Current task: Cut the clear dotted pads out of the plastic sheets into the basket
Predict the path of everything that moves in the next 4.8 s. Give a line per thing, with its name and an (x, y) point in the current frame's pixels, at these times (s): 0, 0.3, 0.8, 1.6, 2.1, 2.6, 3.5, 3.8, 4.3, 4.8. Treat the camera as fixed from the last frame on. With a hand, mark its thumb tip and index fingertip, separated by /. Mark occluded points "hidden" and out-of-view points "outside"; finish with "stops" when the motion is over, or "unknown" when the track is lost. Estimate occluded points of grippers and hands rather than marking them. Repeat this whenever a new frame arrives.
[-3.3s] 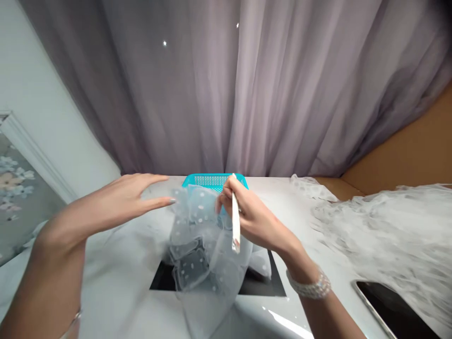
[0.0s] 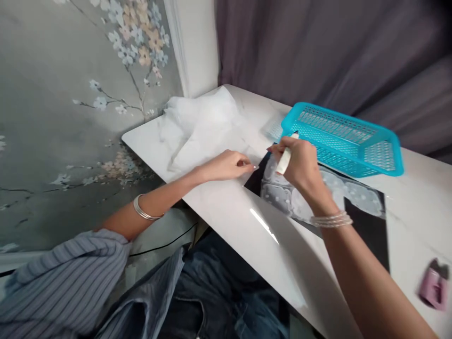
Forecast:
metal tweezers: (286, 156) (395, 213) (415, 244) outside (413, 212) (389, 213) (371, 223) (355, 222) outside outside
plastic sheet of dotted pads: (314, 196) (304, 191) (313, 198) (323, 201) (323, 201) (323, 201) (323, 201) (323, 201) (309, 206) (309, 213)
loose translucent plastic piece: (324, 207) (324, 207) (388, 196) hidden hidden hidden hidden hidden hidden hidden
clear dotted pad: hidden hidden (342, 189) (342, 189) (342, 189) (342, 189) (342, 189) (341, 188) (407, 204) (354, 192)
left hand: (261, 165)/(256, 171) (278, 176)/(274, 172) (284, 210)/(293, 194) (318, 233)/(292, 215) (328, 208)/(333, 196) (328, 207)/(332, 196) (330, 208)/(332, 197) (330, 206)/(334, 195) (326, 206)/(335, 195) (369, 164)/(364, 191)
right hand: (279, 151)/(283, 157) (352, 189)/(374, 200) (393, 217)/(401, 235) outside (374, 189)/(354, 189) (355, 192)/(340, 192) (348, 200)/(333, 193) (339, 197)/(325, 185) outside (425, 206)/(397, 189)

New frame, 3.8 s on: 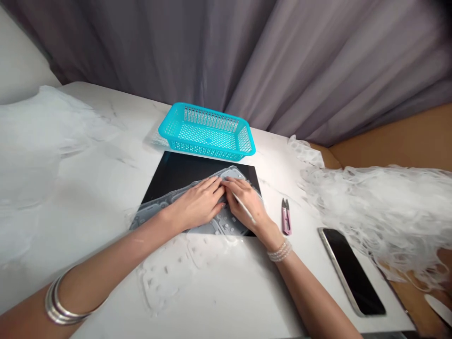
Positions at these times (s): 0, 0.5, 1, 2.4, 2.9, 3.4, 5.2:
metal tweezers: (242, 205) (313, 175) (302, 207) (281, 196) (281, 211) (316, 198) hidden
plastic sheet of dotted pads: (191, 223) (194, 222) (206, 231) stops
clear dotted pad: (232, 175) (266, 170) (230, 183) (219, 185) (240, 175) (223, 185) (204, 134)
left hand: (224, 201)/(226, 187) (222, 202)/(226, 187) (225, 160)/(235, 181) (210, 163)/(229, 174) (207, 161)/(223, 172) (207, 161)/(229, 172) unknown
right hand: (227, 189)/(216, 182) (287, 169)/(283, 167) (256, 189)/(242, 180) (244, 185)/(263, 189) (250, 183)/(270, 196) (293, 167)/(294, 186) unknown

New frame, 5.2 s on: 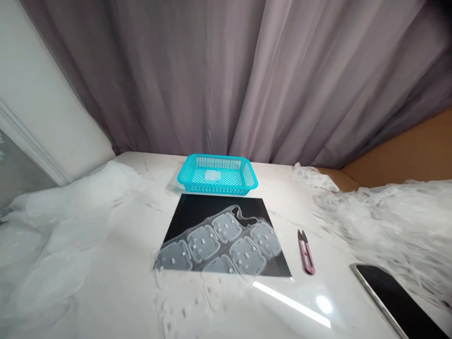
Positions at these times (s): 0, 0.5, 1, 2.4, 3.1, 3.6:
metal tweezers: hidden hidden (283, 226) (287, 248) (284, 261) (318, 244)
plastic sheet of dotted pads: (215, 256) (215, 256) (215, 256) (215, 256) (215, 256) (202, 239)
clear dotted pad: (265, 239) (265, 239) (265, 239) (265, 239) (265, 239) (266, 225)

